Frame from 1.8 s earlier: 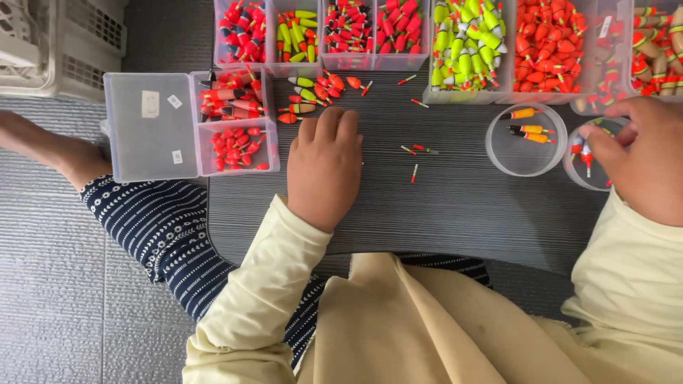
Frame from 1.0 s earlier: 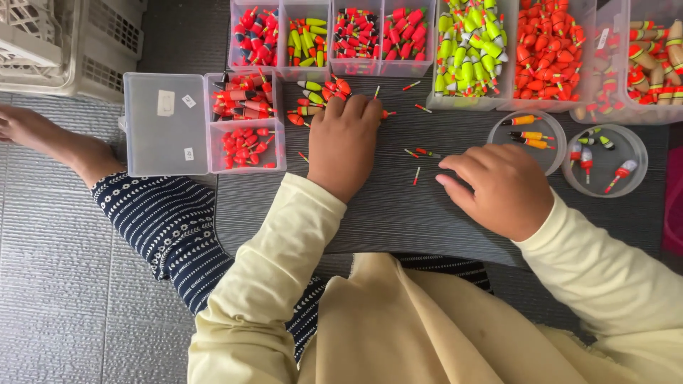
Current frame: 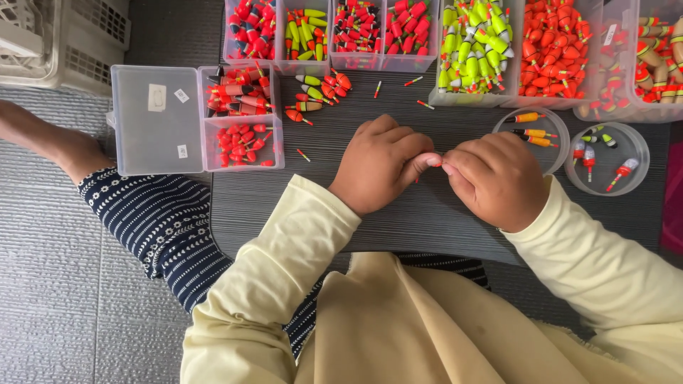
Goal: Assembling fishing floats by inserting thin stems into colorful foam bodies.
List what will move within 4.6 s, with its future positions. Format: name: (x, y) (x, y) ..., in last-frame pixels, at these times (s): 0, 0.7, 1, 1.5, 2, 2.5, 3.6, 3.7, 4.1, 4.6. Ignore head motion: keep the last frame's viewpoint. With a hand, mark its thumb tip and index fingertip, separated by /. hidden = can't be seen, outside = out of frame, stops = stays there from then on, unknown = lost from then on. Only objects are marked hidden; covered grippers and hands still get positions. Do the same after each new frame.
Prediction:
orange foam float: (435, 162) (441, 159) (441, 160) (441, 159) (543, 78) hidden hidden hidden hidden hidden
orange foam float: (333, 84) (333, 84) (333, 84) (333, 84) (333, 84) hidden (440, 159) (441, 159) (444, 156) (446, 155)
left hand: (439, 159)/(428, 152) (450, 169)/(440, 145) (449, 164)/(439, 148) (451, 166)/(442, 144) (363, 102)/(364, 79) (353, 98)/(350, 87) (451, 169)/(440, 143) (447, 164)/(436, 145) (447, 161)/(436, 143) (445, 157)/(443, 141)
right hand: (447, 164)/(445, 155) (458, 158)/(454, 160) (455, 157)/(456, 163) (456, 157)/(454, 157) (555, 100)/(548, 91) (515, 120)/(523, 88) (456, 162)/(452, 156) stops

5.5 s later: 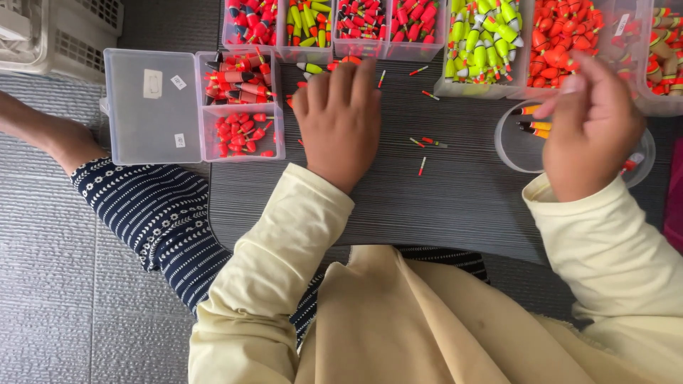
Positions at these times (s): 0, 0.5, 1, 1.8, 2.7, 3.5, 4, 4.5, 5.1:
small red foam float: (368, 77) (372, 80) (455, 149) (458, 142) (460, 143) (478, 143) (471, 132) (412, 161) (362, 163)
thin striped stem: hidden hidden hidden hidden (451, 145) (457, 151) (416, 120) (398, 134) (398, 134)
thin striped stem: (430, 95) (430, 95) (430, 95) (430, 95) (430, 95) (430, 95) (430, 95) (430, 95) (421, 126)
left hand: (371, 89)/(366, 56) (355, 84)/(352, 81) (448, 150)/(437, 141) (451, 141)/(445, 131) (443, 146)/(444, 130) (443, 149)/(445, 137) (403, 124)/(406, 114) (430, 175)/(422, 156) (388, 172)/(389, 155)
right hand: (574, 83)/(570, 60) (520, 111)/(529, 81) (449, 150)/(455, 139) (457, 145)/(462, 133) (460, 150)/(466, 137) (484, 148)/(474, 146) (479, 144)/(475, 134) (429, 171)/(420, 171) (431, 126)/(442, 119)

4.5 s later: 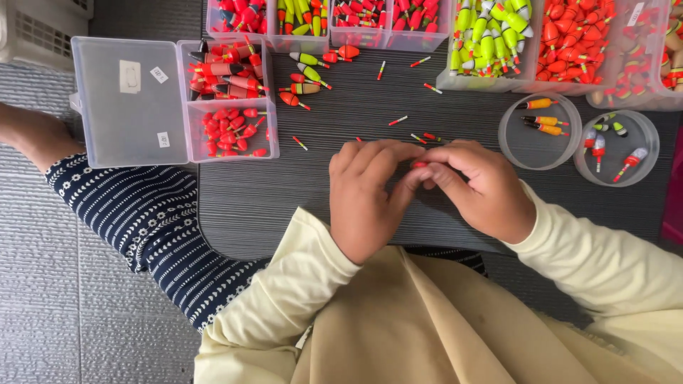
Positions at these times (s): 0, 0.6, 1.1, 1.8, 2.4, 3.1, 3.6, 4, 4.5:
small red foam float: (419, 165) (385, 169) (395, 174) (395, 175) (406, 183) (339, 176) (367, 203) (368, 201) (358, 196)
thin striped stem: (381, 70) (381, 70) (381, 70) (381, 70) (381, 70) (376, 73) (379, 120) (378, 100) (378, 70)
thin striped stem: (359, 140) (359, 140) (359, 140) (359, 140) (359, 140) (359, 140) (359, 140) (359, 154) (390, 127)
thin striped stem: (432, 89) (419, 116) (399, 159) (395, 169) (405, 180) hidden hidden hidden (404, 130)
left hand: (431, 171)/(423, 150) (386, 167)/(387, 149) (395, 181)/(389, 168) (394, 180)/(387, 172) (409, 193)/(402, 177) (344, 180)/(332, 173) (372, 212)/(364, 199) (369, 210)/(361, 195) (360, 203)/(355, 191)
right hand: (429, 165)/(419, 165) (429, 114)/(440, 107) (416, 163)/(407, 154) (408, 171)/(412, 163) (421, 186)/(422, 176) (392, 92)/(383, 70) (391, 123)/(395, 117) (374, 157)/(378, 154) (410, 99)/(400, 89)

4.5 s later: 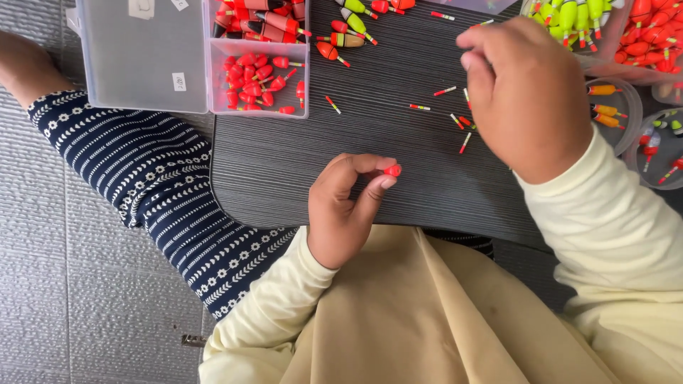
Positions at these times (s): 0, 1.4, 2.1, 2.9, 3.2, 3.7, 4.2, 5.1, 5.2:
small red foam float: (393, 171) (396, 170) (396, 170) (394, 168) (393, 167) (396, 167) (418, 195) (409, 184) (408, 180)
thin striped stem: (442, 16) (439, 2) (433, 59) (405, 162) (404, 161) (405, 165) (419, 141) (443, 99) (443, 99)
left hand: (393, 180)/(390, 165) (396, 180)/(394, 166) (395, 180)/(394, 166) (393, 178)/(389, 163) (390, 175)/(389, 162) (399, 178)/(390, 162) (418, 195)/(420, 195) (413, 195)/(414, 182) (410, 192)/(418, 172)
right hand: (473, 59)/(465, 45) (455, 49)/outside (459, 61)/(448, 47) (416, 166)/(416, 158) (413, 163)/(413, 157) (412, 166)/(414, 158) (426, 192)/(428, 197) (476, 155)/(470, 142) (465, 151)/(470, 142)

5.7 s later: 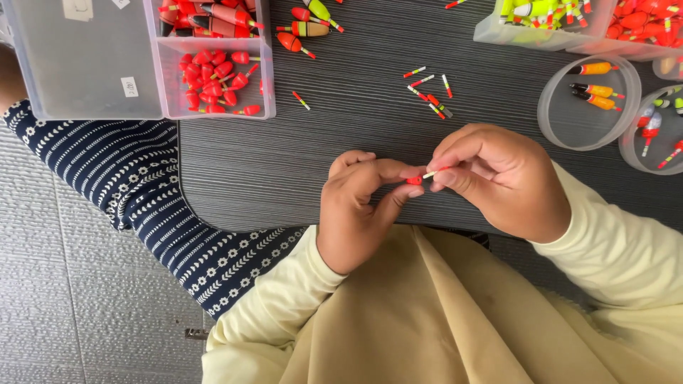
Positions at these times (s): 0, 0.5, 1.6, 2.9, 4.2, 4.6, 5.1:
orange striped foam float: (289, 42) (289, 42) (289, 42) (289, 42) (424, 142) (428, 140) (424, 146)
thin striped stem: (432, 173) (420, 179) (414, 177) hidden hidden hidden hidden
left hand: (421, 190)/(413, 181) (416, 193)/(403, 178) (417, 181)/(410, 170) (279, 76)/(255, 36) (407, 148)/(407, 143) stops
right hand: (442, 180)/(444, 169) (424, 182)/(428, 178) (420, 170)/(417, 173) (413, 178)/(414, 156) (425, 143)/(427, 128) (416, 154)/(424, 123) (422, 147)/(424, 128)

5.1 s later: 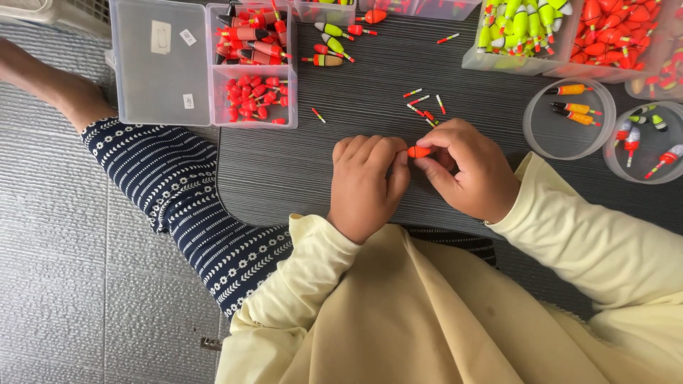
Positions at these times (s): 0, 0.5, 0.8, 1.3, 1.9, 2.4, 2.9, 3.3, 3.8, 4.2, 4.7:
tan float with yellow band: (328, 61) (328, 61) (328, 61) (328, 61) hidden hidden (452, 125) (458, 126) (454, 128) stops
left hand: (406, 150)/(406, 152) (410, 153)/(409, 153) (407, 151)/(408, 152) (406, 151)/(408, 151) (344, 69)/(339, 42) (352, 73)/(352, 62) (437, 127)/(436, 124) stops
right hand: (417, 156)/(418, 139) (421, 153)/(419, 145) (420, 154)/(420, 139) (418, 157)/(418, 134) (593, 33)/(634, 18) (496, 90)/(516, 56) (459, 120)/(456, 110) (447, 138)/(456, 105) (457, 130)/(460, 114) (459, 132)/(461, 119) (458, 139)/(464, 120)

